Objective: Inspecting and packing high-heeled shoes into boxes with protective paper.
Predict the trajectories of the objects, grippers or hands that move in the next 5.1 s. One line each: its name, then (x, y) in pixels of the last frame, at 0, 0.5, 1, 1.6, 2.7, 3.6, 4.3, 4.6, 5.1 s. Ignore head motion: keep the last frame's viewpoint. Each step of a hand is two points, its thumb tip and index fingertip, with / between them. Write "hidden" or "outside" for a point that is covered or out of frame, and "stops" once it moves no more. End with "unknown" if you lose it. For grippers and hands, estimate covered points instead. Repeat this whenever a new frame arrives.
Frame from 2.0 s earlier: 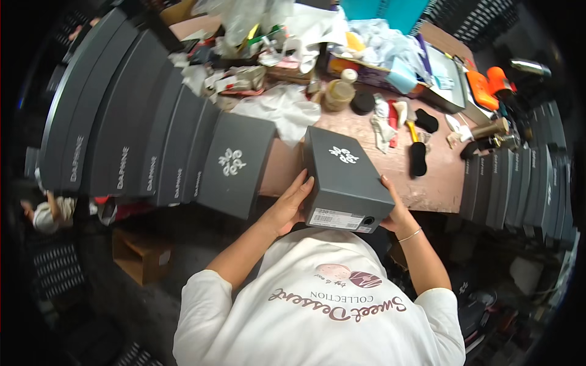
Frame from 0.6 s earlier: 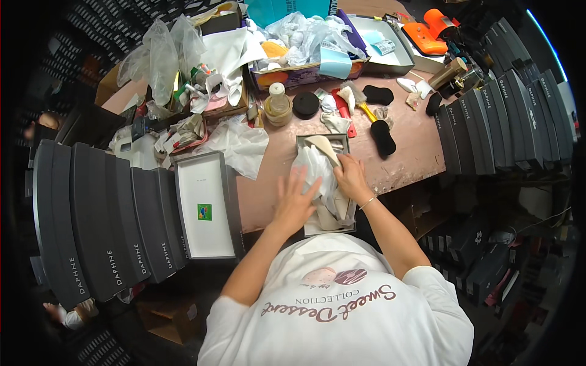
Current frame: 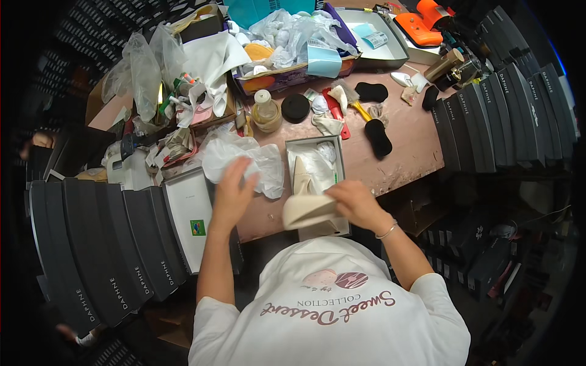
cream high-heeled shoe: (309, 210) (275, 225) (296, 218) (253, 184) (246, 165) stops
cream high-heeled shoe: (302, 176) (302, 176) (305, 188) (306, 196) (271, 221) (286, 209) (303, 158) (274, 196) (248, 198)
white translucent wrapping sheet: (243, 163) (252, 137) stops
crumpled white paper wad: (325, 152) (317, 148) (293, 204) (247, 166) (245, 159) (245, 159) hidden hidden hidden
white tissue box liner: (319, 174) (319, 174) (319, 174) (319, 174) (318, 209) (325, 189) stops
small clear packet with green print: hidden hidden hidden hidden (329, 178) (323, 155) (331, 86) (331, 83) (331, 152)
left hand: (253, 176)/(249, 160) (260, 207)/(280, 205) (294, 226)/(285, 197) (256, 196)/(233, 178) (254, 206)/(278, 202) (267, 213)/(289, 208) (291, 175)/(312, 177) (279, 192)/(302, 192) (262, 185)/(288, 186)
right hand: (338, 205)/(330, 194) (320, 159)/(320, 158) (301, 212)/(296, 195) (312, 222)/(319, 211) (308, 230)/(312, 221) (327, 165)/(324, 163) (338, 85)/(337, 90) (340, 78)/(341, 80) (333, 142)/(332, 137)

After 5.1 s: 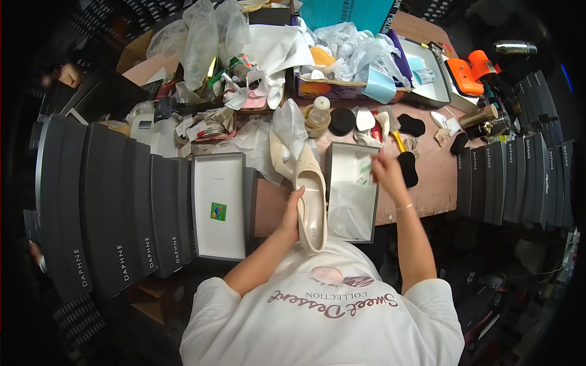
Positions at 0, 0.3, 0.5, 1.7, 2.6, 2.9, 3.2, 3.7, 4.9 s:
cream high-heeled shoe: (280, 160) (280, 160) (280, 160) (295, 214) (282, 214) (279, 214) stops
cream high-heeled shoe: (310, 199) (321, 188) (348, 190) (349, 214) (318, 211) (307, 203) (313, 218) (294, 228) (296, 226)
yellow-stained white cleaning cloth: (384, 124) (384, 124) (384, 124) (384, 124) (380, 122) (381, 125) (335, 199) (315, 209) (301, 225)
left hand: (301, 186)/(322, 193) (310, 183)/(313, 177) (279, 178)/(283, 180) (300, 209)/(327, 227) (321, 173)/(337, 183) (317, 166)/(330, 175) (320, 182)/(335, 183) (300, 190)/(321, 203) (293, 190)/(319, 188)
right hand: (371, 163)/(370, 158) (314, 221)/(322, 188) (355, 211)/(338, 192) (363, 234)/(345, 223) (380, 125)/(390, 120) (379, 129)/(381, 127) (331, 213)/(336, 204) (313, 204)/(321, 207) (306, 236)/(311, 235)

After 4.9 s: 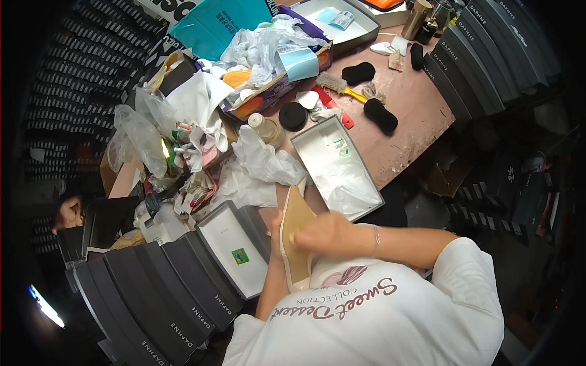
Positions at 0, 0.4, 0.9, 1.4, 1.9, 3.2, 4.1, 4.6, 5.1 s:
cream high-heeled shoe: (297, 238) (295, 239) (300, 238) (295, 236) (300, 234) (281, 241) (305, 238) (308, 233) (308, 232)
yellow-stained white cleaning cloth: (295, 238) (300, 204) (304, 173) (320, 204) (290, 180) (331, 118) (274, 223) (299, 240) (298, 253)
clear plastic bottle with white cap: (263, 128) (263, 128) (263, 128) (263, 128) (263, 128) (304, 111) (263, 130) stops
left hand: (275, 211)/(298, 194) (269, 208)/(297, 199) (276, 213)/(297, 194) (270, 209)/(299, 184) (278, 210)/(308, 189) (256, 218)/(272, 198) (286, 207)/(304, 192) (290, 203)/(316, 197) (285, 206)/(311, 188)
right hand: (306, 244)/(307, 242) (286, 229)/(289, 224) (305, 158)/(305, 168) (334, 189)/(333, 197) (301, 176)/(306, 174) (334, 101)/(337, 95) (306, 215)/(311, 211) (309, 238)/(314, 235) (310, 251)/(315, 250)

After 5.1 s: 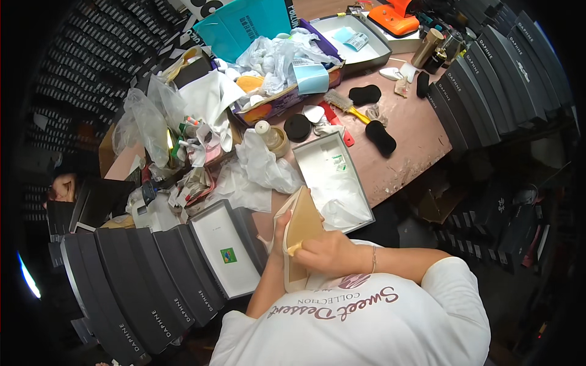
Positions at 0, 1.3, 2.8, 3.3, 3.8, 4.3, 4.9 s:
cream high-heeled shoe: (268, 240) (287, 210) (295, 238) (302, 238) stops
cream high-heeled shoe: (300, 238) (320, 219) (337, 176) stops
yellow-stained white cleaning cloth: (294, 248) (339, 182) (301, 224) (301, 231) (298, 212) (310, 212) (297, 237)
left hand: (282, 210)/(308, 197) (289, 227)/(273, 209) (281, 209)/(307, 208) (287, 217)/(311, 210) (288, 220)/(308, 211) (283, 220)/(310, 217) (280, 216)/(310, 216)
right hand: (300, 255)/(305, 254) (337, 181)/(338, 187) (302, 235)/(308, 230) (305, 238)/(313, 235) (301, 221)/(307, 218) (317, 234)/(319, 228) (308, 236)/(315, 232)

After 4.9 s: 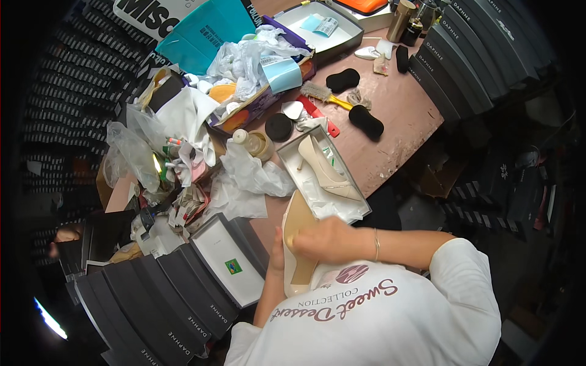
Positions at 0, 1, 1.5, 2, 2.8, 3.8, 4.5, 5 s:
cream high-heeled shoe: (299, 242) (302, 239) (289, 245) (261, 218) (261, 218) (261, 218) (261, 218) (272, 202)
cream high-heeled shoe: (326, 171) (326, 171) (324, 170) (329, 197) (328, 186) (322, 184) stops
white translucent wrapping sheet: (255, 171) (255, 171) (255, 171) (255, 171) (232, 186) (227, 190) stops
yellow-stained white cleaning cloth: (292, 241) (294, 244) (336, 123) stops
thin translucent plastic bag: hidden hidden hidden (253, 59) (253, 59) (246, 56) (311, 131) (335, 173)
left hand: (272, 223)/(303, 216) (277, 222)/(305, 214) (271, 234)/(289, 222) (261, 194)/(240, 182) (228, 198)/(226, 187) (312, 190)/(299, 182) (299, 199)/(274, 206) (296, 203)/(288, 203)
right hand: (301, 239)/(307, 235) (306, 243)/(307, 239) (319, 165)/(322, 148) (342, 207)/(340, 201) (335, 191)/(337, 188) (270, 62)/(248, 54) (326, 121)/(326, 119) (343, 159)/(346, 155)

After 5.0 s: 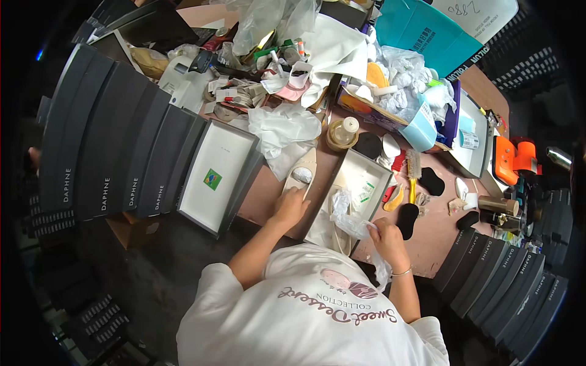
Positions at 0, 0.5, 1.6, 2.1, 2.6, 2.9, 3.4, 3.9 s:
cream high-heeled shoe: (341, 218) (341, 218) (341, 218) (341, 218) (341, 218) (341, 218) (344, 200) (355, 213)
thin translucent plastic bag: (358, 229) (355, 225) (402, 102) (371, 95) (389, 87) (388, 93) stops
crumpled white paper wad: hidden hidden hidden hidden (456, 119) (419, 171) (345, 193) (366, 201)
light blue sheet with barcode label: (421, 127) (421, 127) (428, 109) (413, 129) (426, 128) stops
left hand: (308, 202)/(304, 194) (336, 210)/(342, 206) (400, 118)/(409, 93) (397, 128)/(394, 115) (409, 118)/(409, 103) (378, 166)/(380, 153) (339, 218)/(335, 209) (339, 227)/(345, 216)
right hand: (372, 227)/(376, 227) (354, 207)/(356, 202) (431, 127)/(432, 119) (428, 124)/(428, 123) (458, 117)/(455, 114) (423, 167)/(418, 164) (347, 208)/(348, 200) (359, 202)/(384, 188)

